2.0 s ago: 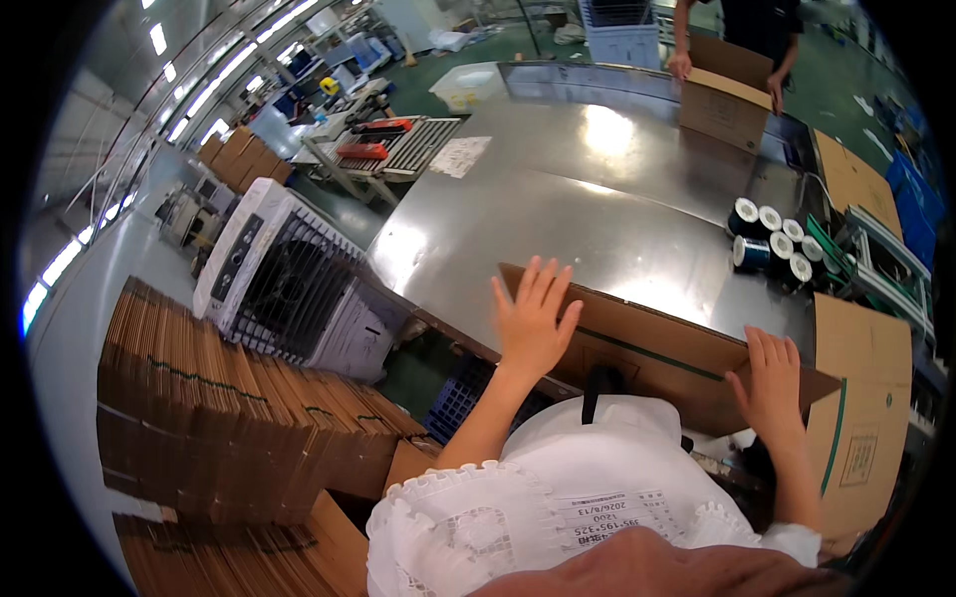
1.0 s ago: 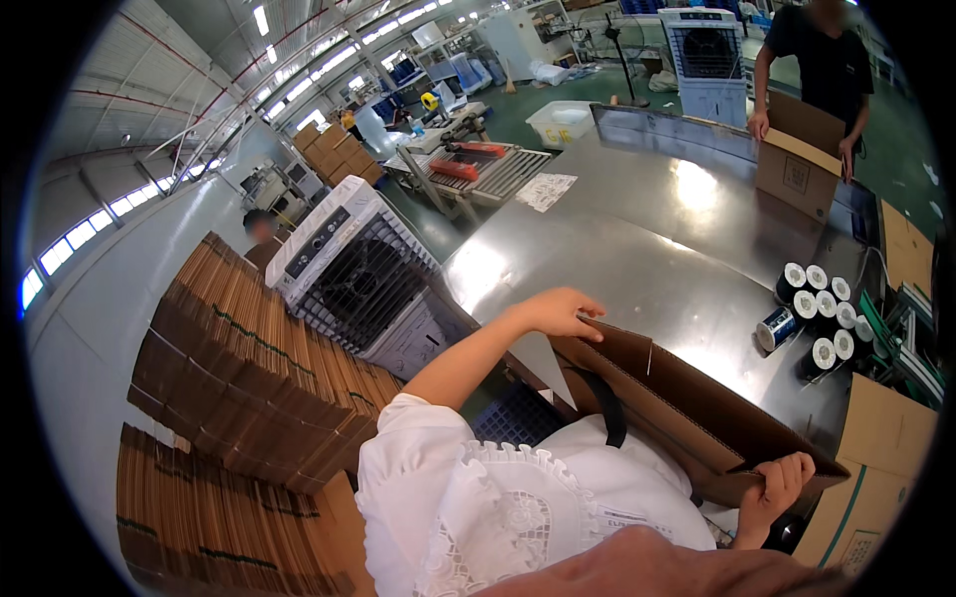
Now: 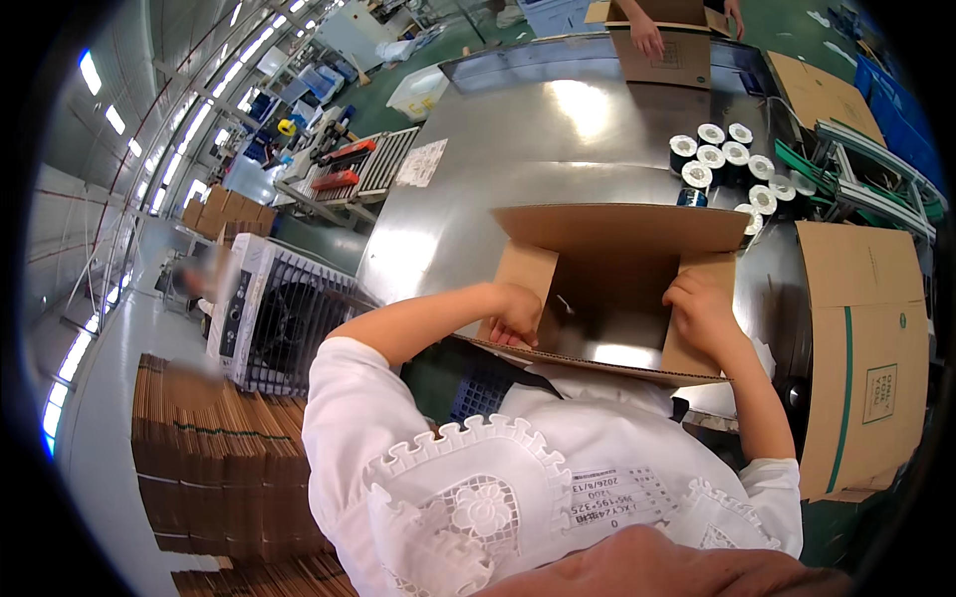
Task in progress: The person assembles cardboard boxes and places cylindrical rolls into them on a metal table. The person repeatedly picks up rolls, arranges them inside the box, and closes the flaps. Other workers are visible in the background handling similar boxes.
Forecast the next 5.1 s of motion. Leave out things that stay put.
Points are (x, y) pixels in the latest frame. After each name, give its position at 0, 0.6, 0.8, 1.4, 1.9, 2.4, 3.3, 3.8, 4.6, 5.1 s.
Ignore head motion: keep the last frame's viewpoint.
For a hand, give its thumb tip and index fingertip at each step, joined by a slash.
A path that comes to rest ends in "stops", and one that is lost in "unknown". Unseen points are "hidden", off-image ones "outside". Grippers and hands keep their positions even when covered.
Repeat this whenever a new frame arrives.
brown cardboard box: (615, 291) (616, 280) (613, 279) (626, 294) (628, 299) (608, 313) (577, 299) (552, 280) (693, 313) (672, 346)
left hand: (540, 346)/(510, 344) (567, 304)/(536, 310) (591, 297)/(578, 297) (602, 262)/(604, 232) (555, 247)/(530, 214) (521, 277)/(505, 277) (539, 275)/(533, 235) (452, 268)/(468, 252) (586, 294)/(587, 303) (541, 300)/(548, 306)
right hand: (677, 311)/(673, 305) (731, 282)/(726, 260) (708, 301)/(725, 266) (702, 306)/(726, 271) (715, 265)/(735, 234) (709, 287)/(727, 249) (706, 268)/(697, 249) (663, 311)/(659, 303) (552, 327)/(567, 325) (788, 373)/(790, 356)

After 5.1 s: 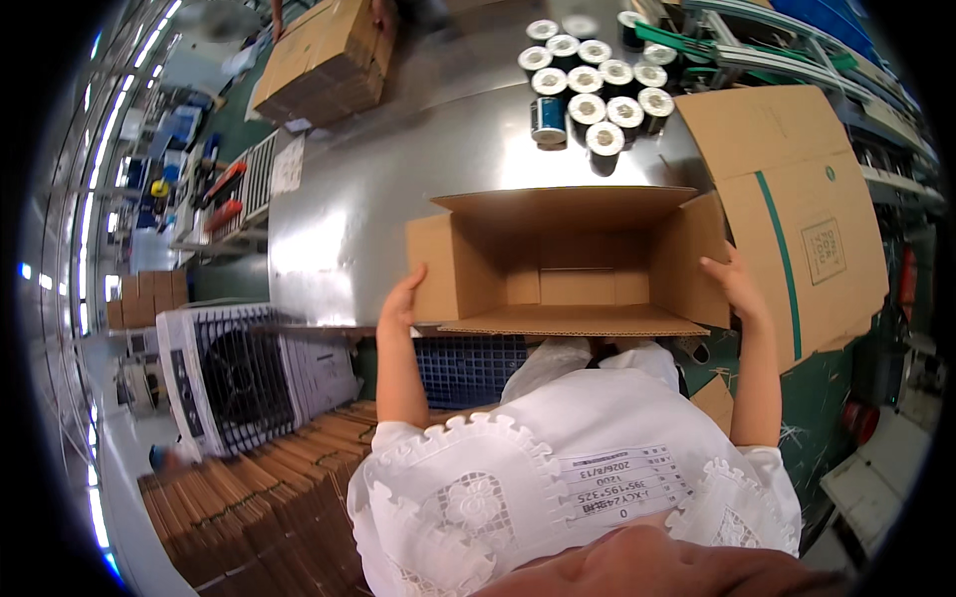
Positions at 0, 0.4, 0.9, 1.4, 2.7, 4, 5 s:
brown cardboard box: (568, 266) (571, 257) (545, 281) (522, 287) (542, 306) (542, 263) (542, 263)
pair of blue rolls with white ends: (596, 128) (596, 128) (596, 128) (596, 128) (596, 128) (597, 144) (468, 275)
pair of blue rolls with white ends: (639, 110) (639, 110) (639, 110) (639, 110) (639, 110) (647, 139) (531, 232)
left hand: (425, 266)/(436, 267) (456, 255)/(438, 241) (442, 232)/(431, 214) (403, 203)/(420, 206) (548, 237)/(568, 220) (603, 157)/(607, 144) (473, 286)/(472, 275)
right hand: (705, 258)/(702, 238) (706, 248)/(713, 230) (653, 264)/(660, 239) (636, 195)/(633, 201) (600, 218)/(612, 221) (628, 138)/(660, 131) (588, 270)/(555, 249)

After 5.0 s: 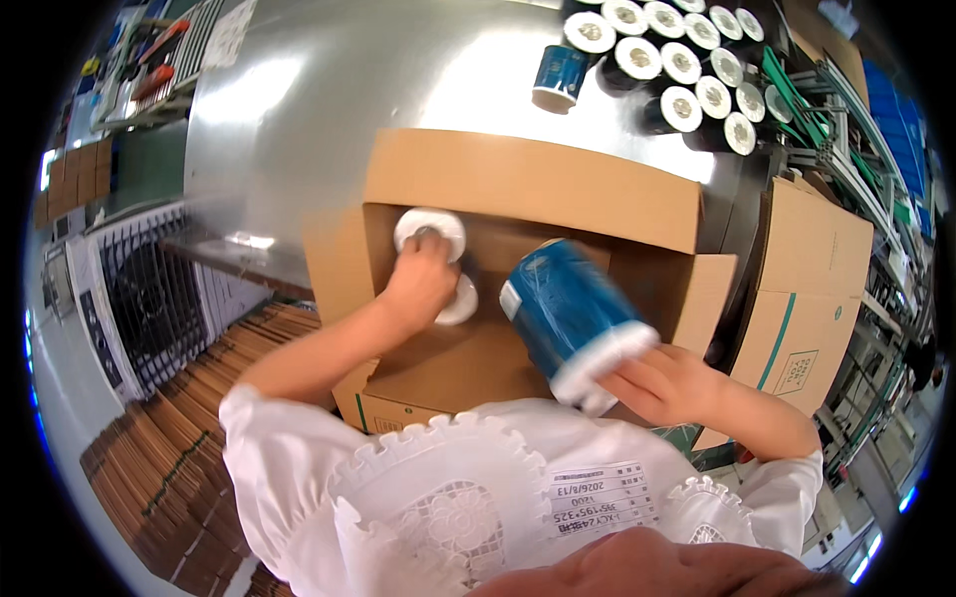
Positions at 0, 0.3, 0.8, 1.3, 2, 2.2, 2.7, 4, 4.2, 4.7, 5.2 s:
pair of blue rolls with white ends: (441, 266) (444, 244) (460, 226) (460, 226) (460, 226) (460, 226) (460, 226) (460, 226) (460, 226) hidden hidden
pair of blue rolls with white ends: (575, 321) (494, 252) (513, 231) (513, 231) (513, 231) (513, 231) (513, 231) (513, 231) (513, 231) (513, 231) hidden
pair of blue rolls with white ends: (571, 63) (571, 63) (567, 58) (537, 67) (546, 45) (606, 294) (552, 242) stops
pair of blue rolls with white ends: (693, 106) (693, 106) (693, 106) (680, 116) (752, 118) (848, 180) (625, 288) (603, 252) stops
pair of blue rolls with white ends: hidden hidden (624, 42) (624, 42) (624, 42) (624, 42) (624, 42) (595, 71) (578, 29) (450, 236) (419, 231)
pair of blue rolls with white ends: hidden hidden (731, 132) (731, 132) (731, 132) (731, 132) (731, 132) (706, 143) (701, 141) (787, 113) (476, 243)
left hand: (446, 286)/(447, 268) (435, 262)/(445, 244) (550, 104)/(567, 71) (556, 74)/(548, 58) (518, 41)/(533, 10) (528, 233)/(567, 193) (552, 259)/(553, 248) (578, 73)/(588, 59) (543, 28)/(550, 5) (429, 262)/(431, 241) (427, 257)/(429, 240)
right hand: (620, 389)/(602, 371) (492, 274)/(496, 239) (692, 122)/(701, 117) (664, 122)/(702, 111) (771, 148)/(789, 120) (850, 256)/(892, 239) (637, 315)/(638, 276) (705, 163)/(720, 129) (703, 159)/(712, 128) (780, 189)/(815, 145) (487, 284)/(488, 230)

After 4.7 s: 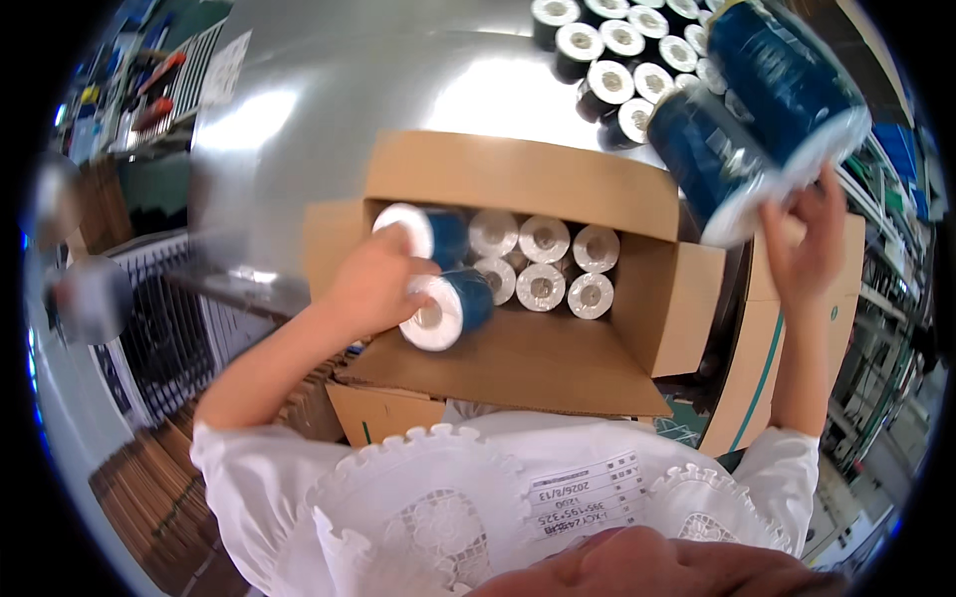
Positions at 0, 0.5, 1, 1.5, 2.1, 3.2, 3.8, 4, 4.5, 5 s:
pair of blue rolls with white ends: (436, 273) (409, 268) (413, 263) (417, 257) (417, 257) (417, 257) (417, 257) (417, 257) hidden hidden
pair of blue rolls with white ends: (754, 127) (464, 277) (480, 268) (480, 268) (480, 268) (480, 268) (480, 268) (480, 268) hidden hidden
pair of blue rolls with white ends: (592, 66) (592, 66) (584, 69) (554, 81) (514, 302) (536, 287) stops
pair of blue rolls with white ends: (642, 103) (642, 103) (634, 105) (644, 121) (572, 324) (591, 300) stops
pair of blue rolls with white ends: hidden hidden hidden hidden (690, 116) (642, 104) (484, 94) (448, 326) (390, 281) hidden
pair of blue rolls with white ends: hidden (715, 130) (715, 130) (715, 130) (715, 130) (665, 171) (746, 160) (666, 247) (454, 289) (466, 277)
pair of blue rolls with white ends: hidden hidden hidden hidden (600, 35) (600, 35) (600, 35) (600, 35) (600, 35) (561, 33)
pair of blue rolls with white ends: hidden hidden hidden hidden hidden hidden hidden (753, 126) (753, 126) (716, 131)
left hand: (418, 299)/(419, 278) (418, 291)/(420, 275) (587, 92)/(596, 61) (571, 85)/(556, 62) (560, 307)/(573, 287) (614, 120)/(620, 124) (441, 92)/(460, 72) (394, 299)/(407, 267) (400, 285)/(415, 255) (584, 40)/(553, 20)
right hand: (752, 204)/(786, 155) (477, 316)/(475, 264) (644, 134)/(649, 95) (653, 142)/(659, 103) (623, 388)/(620, 339) (664, 194)/(668, 150) (738, 208)/(772, 173) (673, 319)/(703, 264) (495, 287)/(488, 250) (693, 154)/(725, 139)

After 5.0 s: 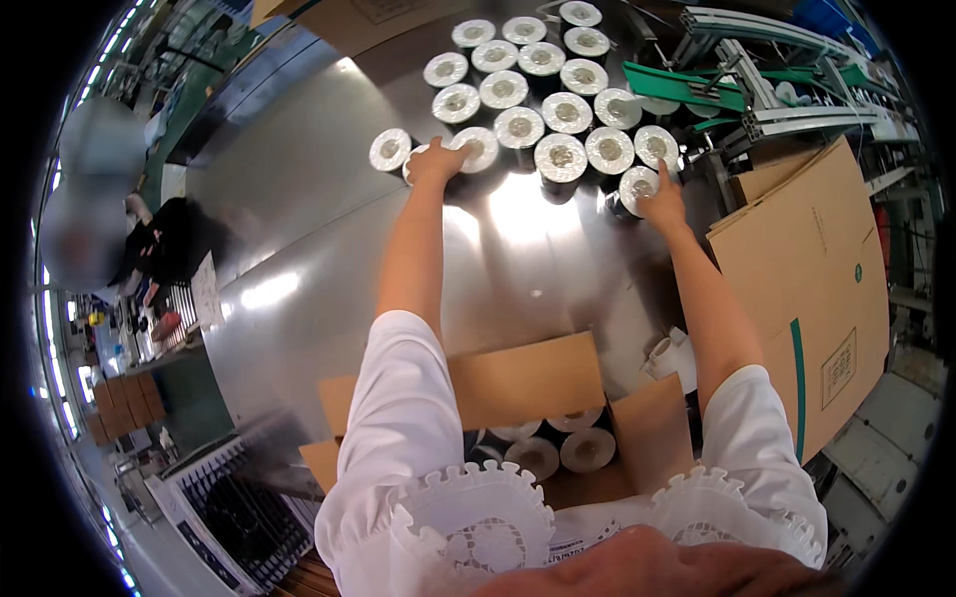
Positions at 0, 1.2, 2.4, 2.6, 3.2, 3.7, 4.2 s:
brown cardboard box: (508, 425) (508, 425) (481, 414) (480, 403) (362, 400) (147, 385) (147, 385)
brown cardboard box: (807, 291) (807, 291) (807, 291) (807, 291) (807, 291) (801, 308) (787, 293)
pair of blue rolls with white ends: (450, 158) (507, 472) (424, 510) (424, 510) hidden hidden hidden
pair of blue rolls with white ends: (647, 170) (577, 572) (492, 476) (492, 476) hidden hidden hidden
left hand: (474, 151)/(440, 144) (520, 474)/(526, 455) (438, 435)/(424, 423) (458, 361)/(438, 353) (455, 461)/(404, 435) (487, 316)/(468, 274) (723, 214)/(689, 206)
right hand: (641, 199)/(665, 159) (627, 513)/(616, 476) (600, 414)/(620, 376) (592, 425)/(625, 379) (476, 474)/(461, 451) (751, 450)/(756, 440) (789, 433)/(795, 429)

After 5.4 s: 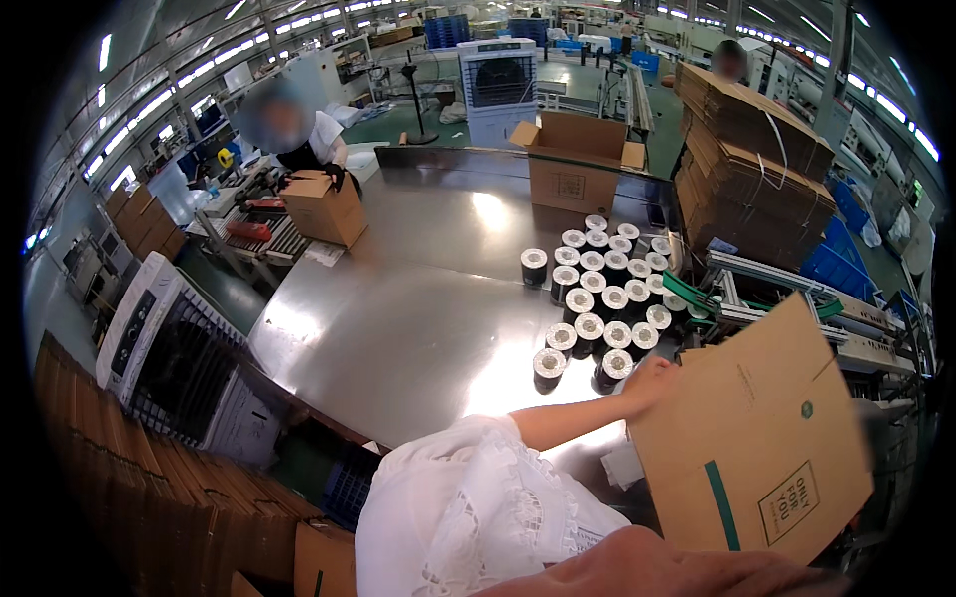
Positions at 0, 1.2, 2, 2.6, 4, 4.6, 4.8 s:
brown cardboard box: (754, 440) (451, 450) (470, 435) (521, 433) (548, 408) (566, 412) (544, 415)
left hand: (669, 368)/(664, 370) (388, 354)/(385, 346) (425, 345)/(401, 324) (405, 357)/(385, 329) (522, 448)/(504, 446) (488, 325)/(478, 322) (458, 375)/(459, 352)
right hand: (740, 547)/(742, 551) (609, 425)/(612, 398) (612, 457)/(609, 465) (613, 446)/(619, 436) (602, 407)/(607, 423) (630, 426)/(650, 393) (622, 402)/(624, 379)

